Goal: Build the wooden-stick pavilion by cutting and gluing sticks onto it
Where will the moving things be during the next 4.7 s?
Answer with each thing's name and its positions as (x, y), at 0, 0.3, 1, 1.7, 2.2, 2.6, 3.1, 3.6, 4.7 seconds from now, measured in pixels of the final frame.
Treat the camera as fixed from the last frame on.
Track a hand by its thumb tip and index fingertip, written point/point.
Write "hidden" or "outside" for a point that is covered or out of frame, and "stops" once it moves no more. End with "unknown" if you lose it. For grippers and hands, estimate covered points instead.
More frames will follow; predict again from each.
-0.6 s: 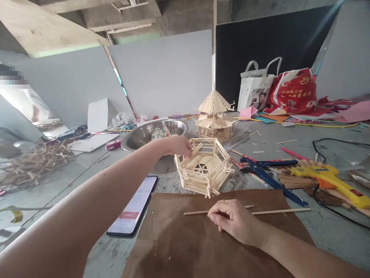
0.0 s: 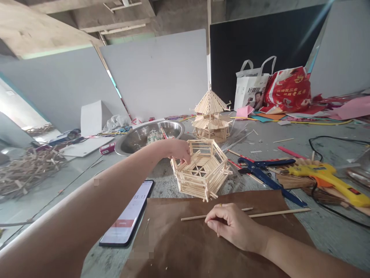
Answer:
short wooden stick: hidden hidden (213, 203) (214, 213) (210, 219) (212, 213) (217, 210) (231, 220) (230, 218)
short wooden stick: hidden hidden (216, 212) (215, 218) (217, 223) (219, 221) (222, 220) (244, 207) (244, 207)
short wooden stick: hidden hidden (217, 209) (219, 216) (223, 219) (226, 214) (228, 208) (259, 207) (259, 207)
left hand: (190, 165)/(186, 164) (190, 164)/(186, 163) (214, 211)/(211, 219) (215, 217)/(213, 226) (214, 219)/(214, 226) (211, 218)/(210, 225) (213, 221)/(211, 227) (220, 228)/(218, 232) (221, 226)/(218, 230)
right hand: (210, 223)/(207, 230) (210, 224)/(207, 231) (216, 217)/(212, 221) (217, 206)/(224, 210) (218, 199)/(228, 206) (218, 198)/(231, 205) (223, 188)/(233, 195) (231, 137)/(230, 135) (219, 116)/(221, 117)

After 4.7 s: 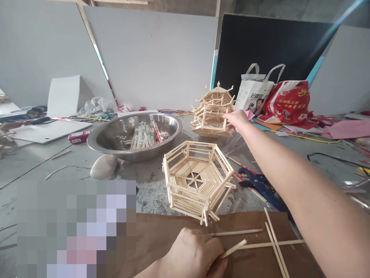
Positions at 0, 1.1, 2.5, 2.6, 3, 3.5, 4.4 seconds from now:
right hand: (223, 118)/(224, 120) (225, 123)/(229, 123) (227, 124)/(230, 126) (227, 124)/(230, 125) (227, 120)/(230, 123) (228, 119)/(231, 122) (225, 141)/(227, 142)

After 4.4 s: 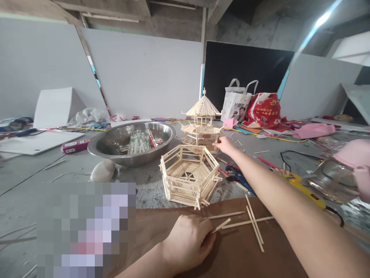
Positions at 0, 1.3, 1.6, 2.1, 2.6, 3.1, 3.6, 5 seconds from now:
right hand: (213, 145)/(215, 145) (213, 148)/(214, 146) (211, 143)/(212, 145) (211, 125)/(213, 128) (208, 129)/(209, 129) (206, 130)/(208, 130) (204, 134)/(206, 132) (215, 136)/(214, 134)

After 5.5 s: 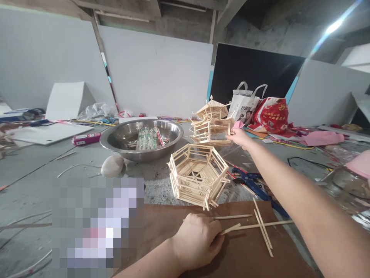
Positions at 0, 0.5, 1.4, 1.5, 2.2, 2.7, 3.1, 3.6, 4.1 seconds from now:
short wooden stick: (230, 229) (229, 230) (230, 228) (230, 227) (230, 228) (229, 228) (230, 228) (230, 229) (232, 219)
left hand: (220, 237)/(215, 240) (220, 237)/(216, 240) (220, 235)/(215, 240) (220, 235)/(215, 240) (219, 234)/(215, 240) (220, 233)/(215, 240) (220, 235)/(215, 240) (221, 235)/(215, 239) (223, 227)/(221, 234)
right hand: (226, 137)/(225, 134) (228, 136)/(227, 134) (224, 135)/(224, 134) (223, 135)/(223, 135) (221, 135)/(222, 135) (223, 136)/(222, 134) (223, 141)/(223, 140) (225, 150)/(226, 148) (250, 170)/(247, 168)

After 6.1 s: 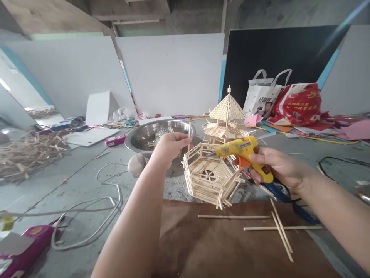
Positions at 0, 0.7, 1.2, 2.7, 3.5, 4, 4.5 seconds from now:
yellow hot glue gun: (243, 152) (231, 155) (238, 149) (223, 157) (260, 145) (246, 126) (244, 124)
short wooden stick: (189, 139) (191, 146) (193, 146) (195, 152) (187, 144) stops
left hand: (193, 139)/(194, 141) (193, 146)/(190, 154) (196, 147)/(191, 154) (198, 155)/(194, 160) (190, 145)/(187, 152) (187, 143)/(185, 149) (189, 143)/(184, 151)
right hand: (248, 158)/(242, 159) (236, 161)/(232, 162) (241, 153)/(238, 157) (223, 161)/(223, 166) (263, 145)/(254, 147) (248, 125)/(243, 127) (249, 122)/(243, 122)

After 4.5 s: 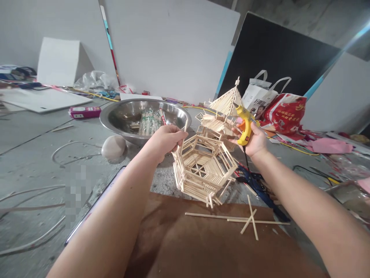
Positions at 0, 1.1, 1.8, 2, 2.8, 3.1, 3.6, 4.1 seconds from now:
yellow hot glue gun: (245, 124) (244, 114) (245, 113) (245, 111) (243, 107) (243, 107) (244, 108) (255, 112)
right hand: (251, 122)/(245, 122) (252, 115)/(245, 115) (252, 112)/(245, 112) (252, 111)/(245, 111) (250, 106)/(243, 106) (250, 106)/(243, 107) (250, 106)/(244, 108) (262, 113)/(255, 112)

